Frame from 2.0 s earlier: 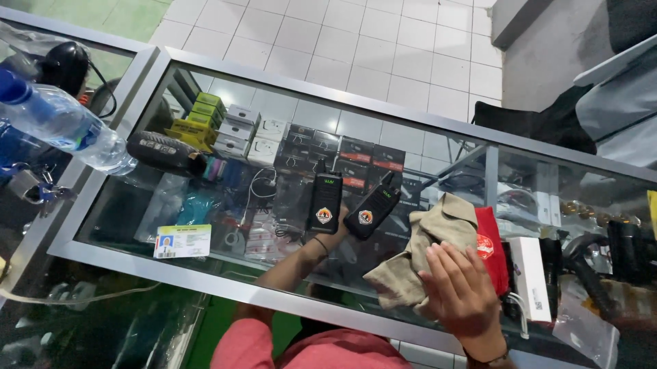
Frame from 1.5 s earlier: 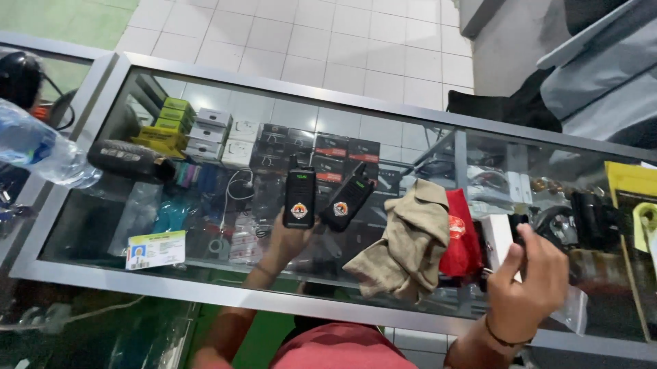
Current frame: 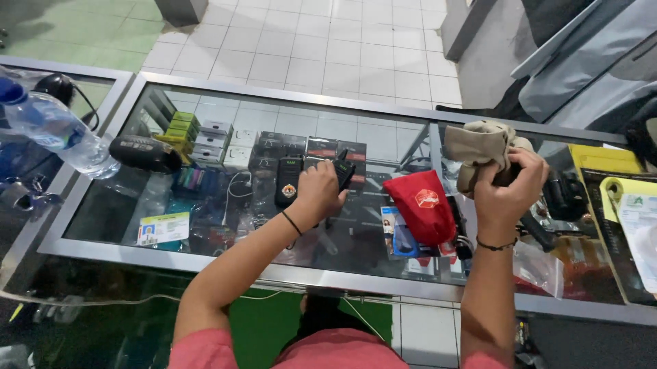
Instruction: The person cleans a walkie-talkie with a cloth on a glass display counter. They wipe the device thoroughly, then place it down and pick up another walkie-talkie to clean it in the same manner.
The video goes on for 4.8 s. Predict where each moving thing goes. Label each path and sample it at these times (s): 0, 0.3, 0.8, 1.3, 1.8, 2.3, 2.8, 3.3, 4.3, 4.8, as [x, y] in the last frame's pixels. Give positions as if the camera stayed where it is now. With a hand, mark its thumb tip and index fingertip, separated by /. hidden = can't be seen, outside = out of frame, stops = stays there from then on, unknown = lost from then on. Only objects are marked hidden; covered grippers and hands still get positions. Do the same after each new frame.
black walkie-talkie: [342, 174] [311, 207] [212, 312] [325, 262] [340, 207] [334, 204] [335, 201] [330, 208] stops
black walkie-talkie: [288, 181] [288, 181] [288, 181] [288, 181] [288, 181] [288, 181] [288, 181] [288, 181] [286, 185] [258, 282]
beige cloth: [483, 152] [474, 153] [465, 152] [455, 155] [449, 159] [468, 160] [427, 163] [434, 168] stops
left hand: [347, 190]/[328, 169] [316, 228]/[312, 201] [219, 322]/[213, 307] [327, 277]/[326, 258] [350, 224]/[333, 209] [346, 219]/[326, 203] [345, 220]/[326, 203] [311, 328]/[309, 316] [299, 203]/[278, 176] [245, 308]/[271, 265]
right hand: [502, 162]/[510, 158] [494, 164]/[503, 160] [483, 156]/[495, 157] [472, 162]/[488, 162] [470, 165]/[481, 165] [484, 169]/[492, 168] [432, 168]/[439, 159] [510, 270]/[498, 302] outside [424, 341]/[434, 341]

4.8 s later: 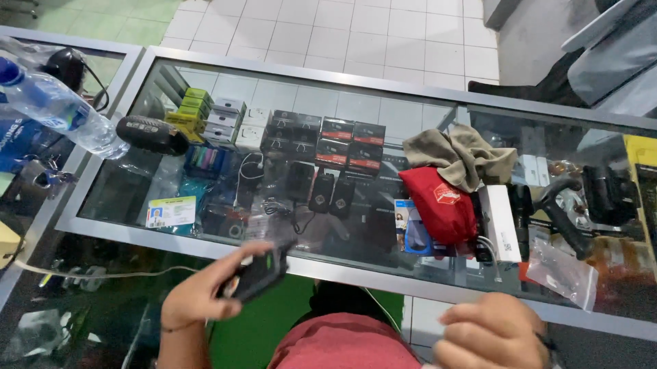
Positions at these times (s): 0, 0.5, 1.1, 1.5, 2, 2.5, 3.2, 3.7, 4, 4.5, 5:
black walkie-talkie: [257, 274] [277, 287] [367, 201] [367, 199] stops
beige cloth: [459, 157] [459, 157] [459, 157] [459, 157] [459, 157] [466, 153] [565, 139] [530, 165] [478, 159] [460, 164] [469, 163]
red pouch: [441, 204] [441, 204] [441, 204] [441, 204] [441, 204] [441, 204] [442, 185] [259, 328] [272, 260] [248, 208] [237, 202]
left hand: [243, 300]/[274, 254] [290, 286]/[292, 262] [375, 219]/[362, 196] [378, 210]/[359, 189] [360, 220]/[357, 201] [361, 336]/[367, 330] [412, 197]/[425, 171] [252, 320]/[263, 301] [271, 259]/[271, 243] [253, 216]/[257, 207] [260, 229]/[253, 202]
right hand: [427, 355]/[439, 354] [497, 328]/[498, 300] [502, 303]/[505, 284] [540, 311]/[543, 291] [593, 341]/[600, 305] [433, 186]/[458, 146] [594, 133]/[584, 120] [587, 152]/[562, 124] [529, 134]/[506, 107] [512, 145]/[495, 123] [501, 158]/[490, 140]

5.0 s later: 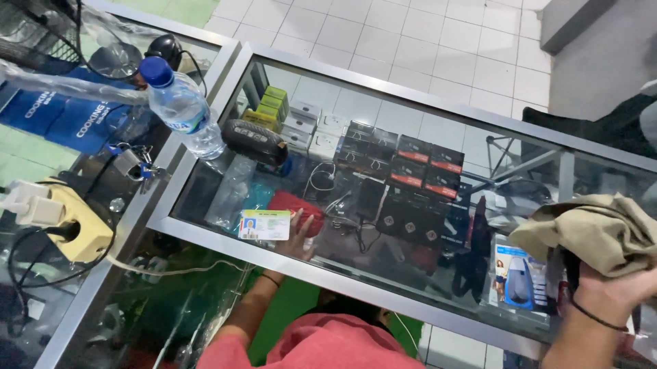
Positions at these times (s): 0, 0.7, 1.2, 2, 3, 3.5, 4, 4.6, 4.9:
beige cloth: [595, 234] [564, 214] [410, 200] [374, 197] stops
long white box: [623, 304] [623, 304] [623, 304] [597, 276] [565, 294] [513, 319] [461, 330] [330, 358] [375, 286]
slim black flashlight: [585, 290] [585, 290] [585, 290] [585, 290] [523, 256] [477, 335] [422, 364] [313, 353] [356, 305]
left hand: [315, 243]/[314, 216] [389, 365]/[390, 349] [451, 257]/[464, 246] [512, 298]/[523, 276] [550, 276]/[527, 250] [513, 362]/[488, 313] outside/[430, 320] [330, 359]/[322, 340] [367, 288]/[365, 283]
right hand: [622, 228]/[607, 205] [605, 221]/[600, 204] [462, 224]/[458, 203] [548, 294]/[606, 279] [543, 314]/[586, 298] [534, 348]/[501, 303] [456, 362]/[476, 320] outside/[501, 340] [557, 348]/[590, 332]

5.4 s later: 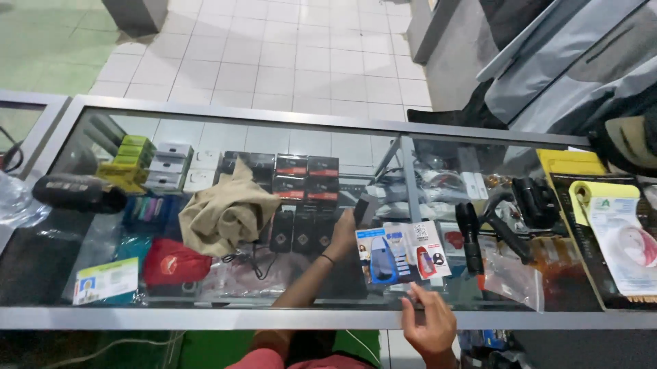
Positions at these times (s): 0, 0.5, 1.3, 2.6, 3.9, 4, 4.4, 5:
long white box: [349, 208] [347, 207] [343, 182] hidden hidden hidden hidden hidden
slim black flashlight: [360, 211] [361, 214] [366, 203] [342, 173] [345, 173] [344, 174] [343, 184] [343, 184]
left hand: [366, 228]/[356, 218] [361, 239]/[364, 229] [358, 204]/[357, 196] [351, 177]/[336, 172] [353, 180]/[339, 167] [354, 182]/[339, 169] [340, 203]/[331, 191] [276, 321]/[274, 304]
right hand: [405, 301]/[413, 285] [406, 297]/[410, 291] [405, 298]/[408, 292] [406, 298]/[407, 292] [415, 300]/[415, 296] [416, 302]/[416, 297] [464, 289]/[469, 281] [484, 255]/[472, 244]

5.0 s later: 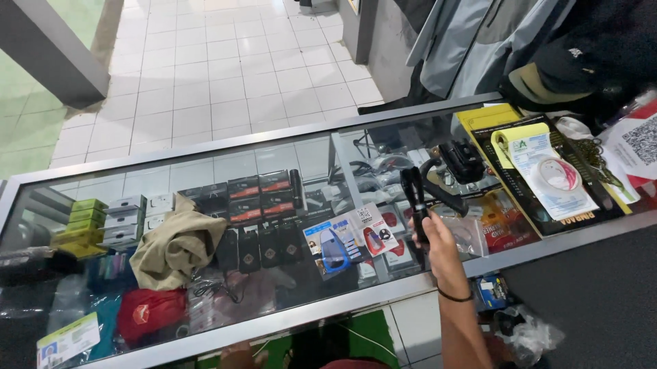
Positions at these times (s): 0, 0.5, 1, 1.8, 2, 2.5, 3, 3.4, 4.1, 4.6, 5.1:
black flashlight with wide head: [416, 203] [291, 314] [293, 316] [314, 304] [313, 307] [317, 316] [323, 316] [314, 314] [325, 313] [316, 310] [312, 311]
left hand: [261, 338]/[257, 323] [292, 328]/[278, 276] [295, 310]/[278, 277] [301, 273]/[299, 263] [292, 277]/[300, 263] [285, 289]/[306, 271] [288, 301]/[305, 279] [294, 313]/[305, 271] [311, 309]/[316, 280] [296, 290]/[305, 270] [291, 289]/[300, 270]
right hand: [425, 220]/[416, 213] [322, 324]/[308, 309] [320, 336]/[304, 315] [331, 295]/[309, 318] [330, 302]/[310, 326] [332, 320]/[313, 329] [330, 341]/[336, 308] [328, 340]/[320, 330] [331, 337]/[347, 316] [323, 337]/[327, 314] [322, 340]/[323, 322]

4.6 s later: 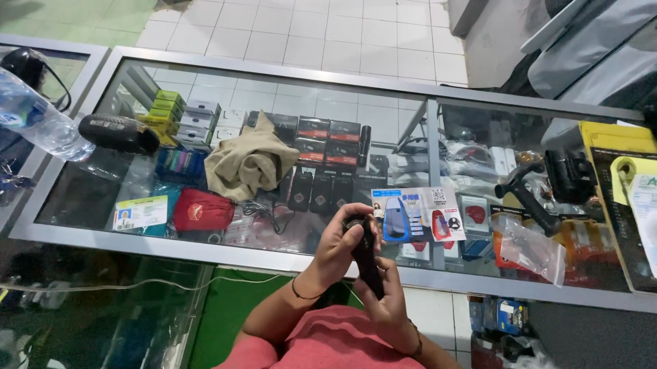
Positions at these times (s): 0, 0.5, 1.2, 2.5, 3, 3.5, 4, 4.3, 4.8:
black flashlight with wide head: [364, 255] [360, 255] [357, 259] [350, 253] [352, 253] [354, 252] [354, 248] [352, 250] [354, 270]
left hand: [360, 228]/[371, 213] [355, 225]/[366, 212] [348, 217]/[363, 202] [341, 219]/[353, 202] [345, 223]/[352, 205] [349, 226]/[361, 212] [345, 220]/[355, 212] [367, 234]/[359, 234] [366, 243]/[358, 244]
right hand: [360, 283]/[368, 264] [359, 285]/[363, 269] [367, 286]/[355, 275] [355, 284]/[356, 272] [352, 282]/[360, 264] [354, 280]/[352, 271] [367, 265]/[352, 265] [355, 273]/[362, 253] [368, 269]/[351, 302]

